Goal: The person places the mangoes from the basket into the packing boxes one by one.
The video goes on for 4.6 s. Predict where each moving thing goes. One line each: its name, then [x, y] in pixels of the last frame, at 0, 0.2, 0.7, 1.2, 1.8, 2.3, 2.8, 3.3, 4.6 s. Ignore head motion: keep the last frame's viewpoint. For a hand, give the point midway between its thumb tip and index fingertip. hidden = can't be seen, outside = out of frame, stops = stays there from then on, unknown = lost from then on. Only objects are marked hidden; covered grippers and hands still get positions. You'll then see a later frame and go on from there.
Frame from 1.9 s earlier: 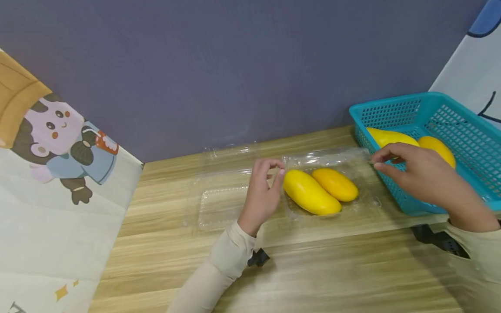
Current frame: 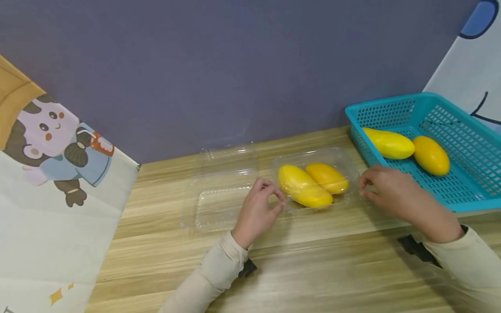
left hand: [287, 204] [289, 207] [286, 208] [283, 206] [283, 207] [284, 207] [296, 221] [286, 207] [289, 210]
right hand: [365, 194] [363, 196] [358, 196] [356, 187] [359, 193] stops

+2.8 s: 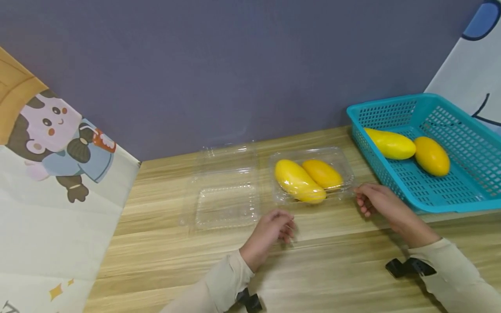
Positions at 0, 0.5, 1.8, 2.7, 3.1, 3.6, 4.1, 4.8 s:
left hand: [297, 219] [287, 205] stops

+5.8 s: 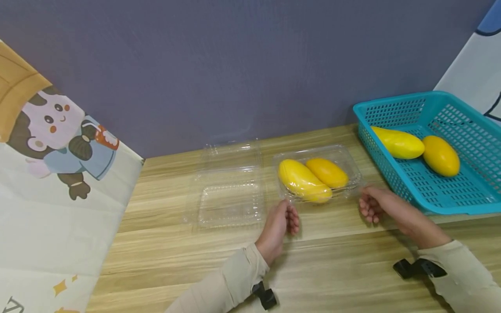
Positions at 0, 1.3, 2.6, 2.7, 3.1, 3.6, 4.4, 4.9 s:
clear plastic clamshell box: [317, 176] [316, 175] [315, 173] [314, 172] [314, 165] [313, 159] [312, 147] [310, 140]
left hand: [296, 208] [312, 196] [317, 190] [317, 189] [317, 179] [315, 170] [312, 157] [310, 151]
right hand: [363, 200] [342, 191] [333, 189] [333, 187] [331, 178] [330, 168] [330, 154] [326, 147]

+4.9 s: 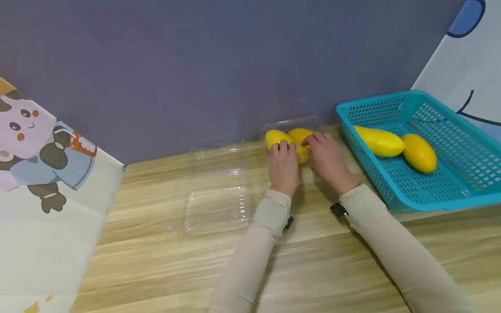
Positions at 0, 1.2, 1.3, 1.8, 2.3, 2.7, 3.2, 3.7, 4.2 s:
clear plastic clamshell box: [217, 189] [217, 189] [217, 189] [217, 189] [217, 189] [217, 189] [217, 188] [220, 187] [231, 186]
left hand: [295, 152] [303, 150] [305, 149] [296, 166] [242, 179] [195, 180] [175, 186] [179, 190] [190, 191]
right hand: [311, 147] [310, 147] [310, 149] [312, 158] [312, 161] [319, 161] [340, 154] [370, 135] [418, 107]

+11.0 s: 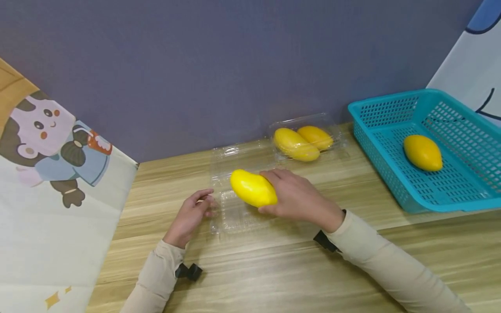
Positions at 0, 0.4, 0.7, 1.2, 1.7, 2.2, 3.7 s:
long yellow mango: [258, 190] [256, 193] [258, 198] [259, 201] [259, 202] [255, 204] [246, 206]
right hand: [262, 193] [260, 196] [258, 200] [261, 201] [266, 202] [262, 204] [251, 208]

